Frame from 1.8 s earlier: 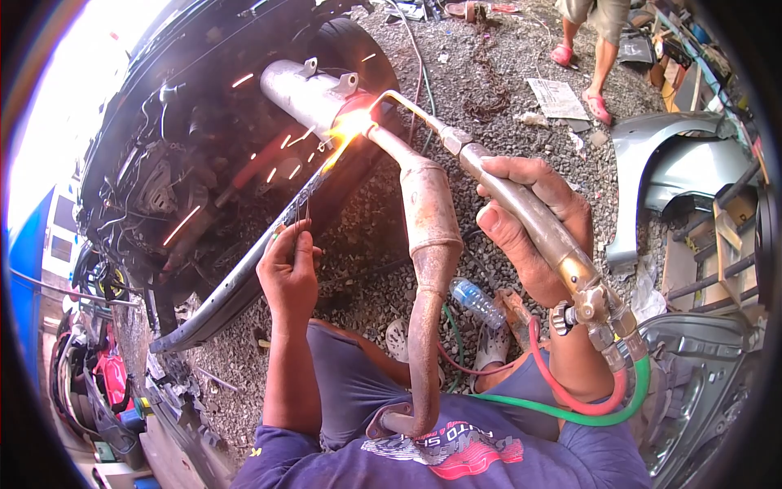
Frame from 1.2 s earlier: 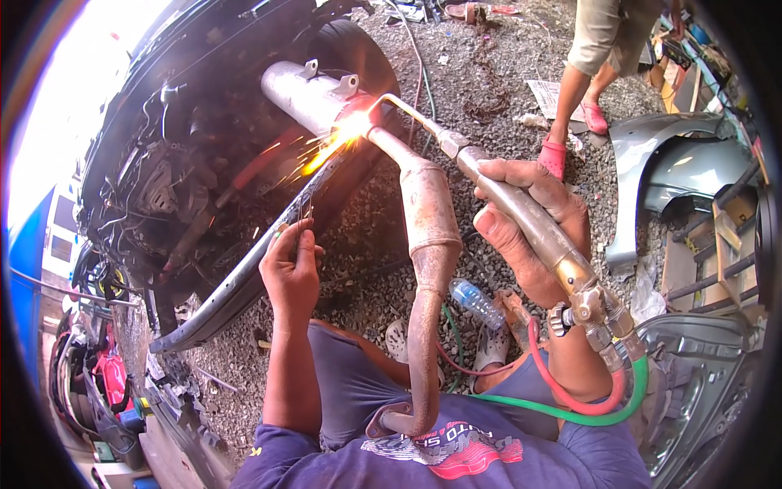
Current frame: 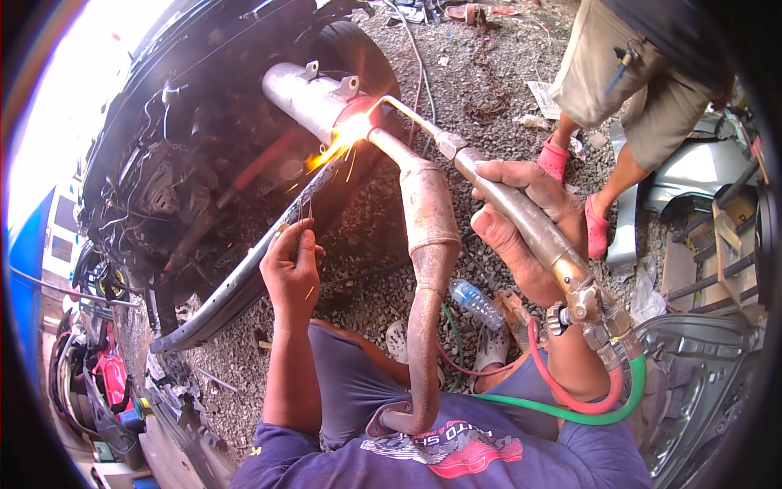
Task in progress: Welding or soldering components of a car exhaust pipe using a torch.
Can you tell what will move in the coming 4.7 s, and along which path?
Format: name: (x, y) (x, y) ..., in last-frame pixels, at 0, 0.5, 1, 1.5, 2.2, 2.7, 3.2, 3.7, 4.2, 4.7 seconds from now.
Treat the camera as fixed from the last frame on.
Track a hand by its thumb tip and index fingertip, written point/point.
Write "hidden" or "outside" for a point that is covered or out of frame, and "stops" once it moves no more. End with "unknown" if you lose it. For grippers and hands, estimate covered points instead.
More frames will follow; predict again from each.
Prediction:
gas welding torch: (524, 216) (525, 217) (522, 217) (521, 219) (519, 220) (515, 223) (513, 224) stops
right hand: (477, 216)/(483, 166) (476, 216)/(482, 169) (475, 218)/(482, 171) (474, 219)/(480, 170) (469, 221)/(477, 172) (469, 224)/(475, 174) (466, 225)/(475, 184) (465, 227)/(472, 183) (462, 228)/(470, 186) (461, 228)/(468, 177)

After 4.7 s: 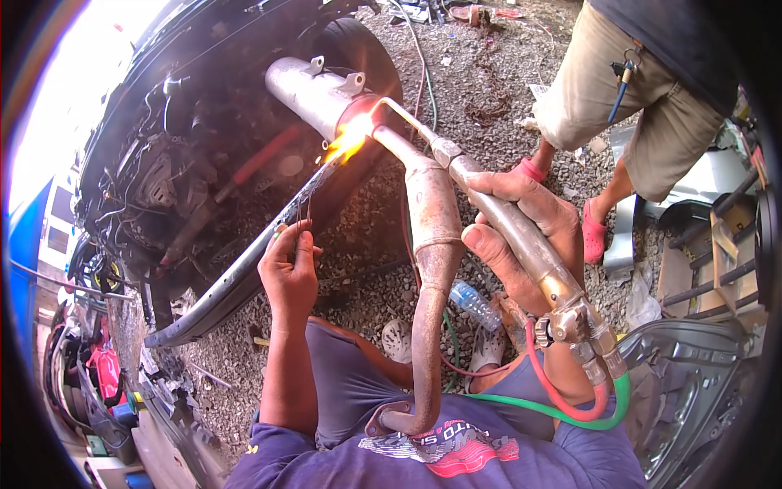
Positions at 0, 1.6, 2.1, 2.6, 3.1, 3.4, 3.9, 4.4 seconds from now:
gas welding torch: (513, 225) (598, 196) (541, 221) (534, 215) stops
left hand: (306, 235)/(309, 225) (303, 232)/(306, 223) (305, 225)/(307, 214) stops
right hand: (467, 229)/(475, 178) (575, 198)/(589, 149) (505, 216)/(507, 174) (501, 210)/(500, 171) stops

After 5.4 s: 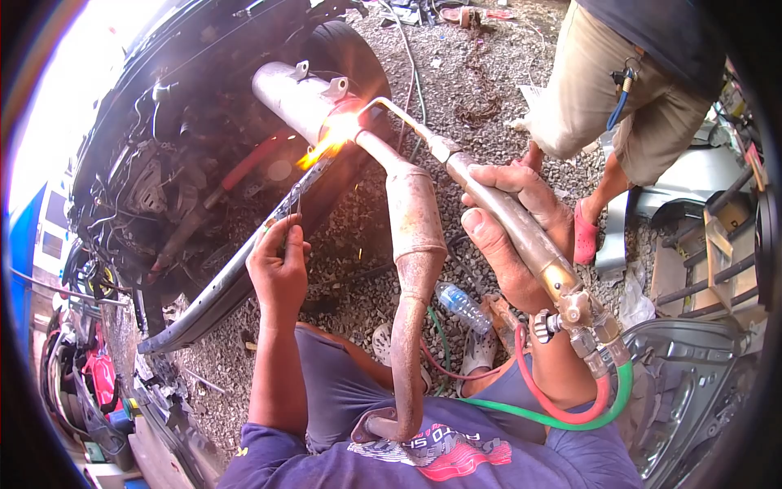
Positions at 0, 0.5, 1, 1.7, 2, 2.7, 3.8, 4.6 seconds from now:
gas welding torch: (516, 222) (515, 223) (515, 224) (514, 225) (511, 225) (511, 226) (507, 229) (565, 221)
thin bent filler wire: (298, 200) (298, 201) (299, 202) (298, 202) (299, 202) (300, 202) (294, 207) (280, 209)
left hand: (297, 229)/(299, 219) (297, 228)/(299, 219) (296, 230)/(299, 220) (296, 229)/(299, 219) (297, 229)/(300, 220) (297, 228)/(299, 219) (291, 232)/(294, 222) (280, 238)/(284, 228)
right hand: (476, 213)/(474, 170) (475, 214)/(474, 172) (471, 216)/(475, 178) (470, 217)/(474, 177) (470, 217)/(473, 178) (471, 218)/(472, 175) (464, 225)/(469, 185) (520, 218)/(536, 163)

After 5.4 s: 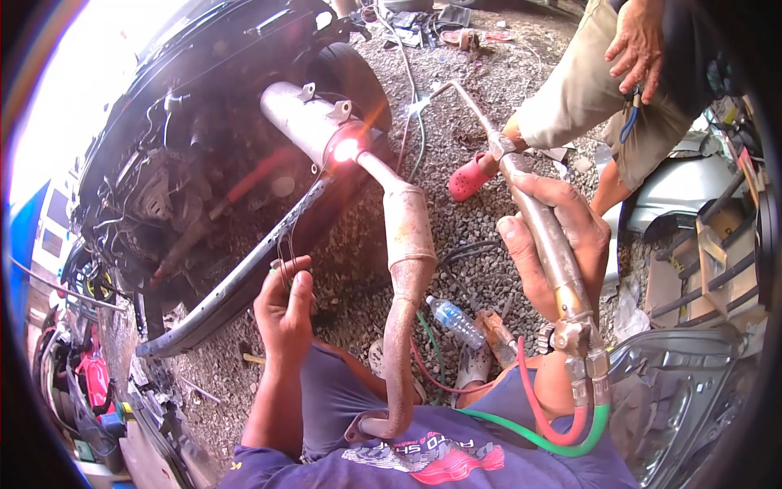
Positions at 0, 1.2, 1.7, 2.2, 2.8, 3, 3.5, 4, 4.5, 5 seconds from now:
gas welding torch: (546, 230) (293, 396) (230, 402) (248, 371) (270, 333) (273, 310) (278, 315) (271, 319) stops
thin bent filler wire: (287, 248) (220, 327) (206, 314) (200, 308) (221, 279) (229, 266) (252, 278) (245, 281) stops
plastic water bottle with blue label: (456, 322) (456, 322) (456, 322) (456, 315) (478, 275) (504, 200) (256, 142) (236, 189) (223, 202) (214, 212)
left hand: (306, 274)/(309, 260) (264, 384)/(319, 348) (173, 343)/(207, 354) (203, 330)/(237, 346) (231, 286)/(261, 299) (238, 264)/(264, 279) (259, 290)/(287, 298) (251, 293)/(279, 301) stops
right hand: (510, 221)/(520, 180) (334, 454)/(292, 443) (605, 233)/(630, 188) (450, 315)/(458, 306) (502, 289)/(507, 269) (566, 204)/(557, 171) (450, 22)/(417, 4) (385, 67)/(363, 39) (364, 78)/(341, 51) (340, 88)/(316, 60)

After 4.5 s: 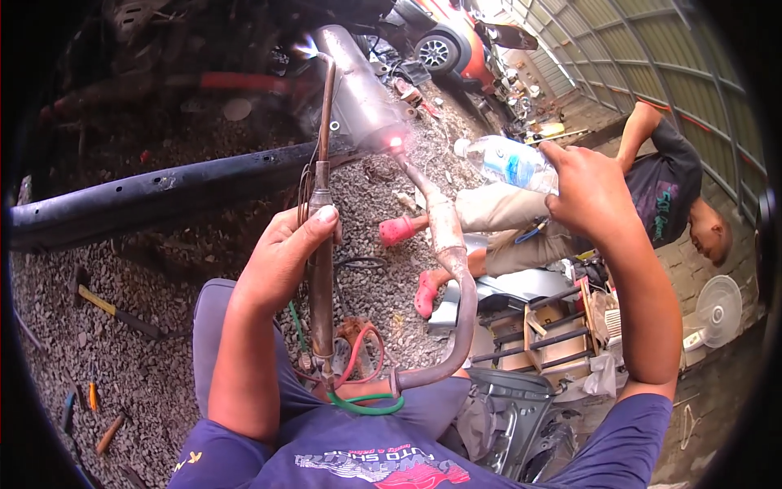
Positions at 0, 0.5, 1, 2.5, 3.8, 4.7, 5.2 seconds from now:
plastic water bottle with blue label: (512, 164) (494, 161) (494, 160) (502, 159) (521, 158) stops

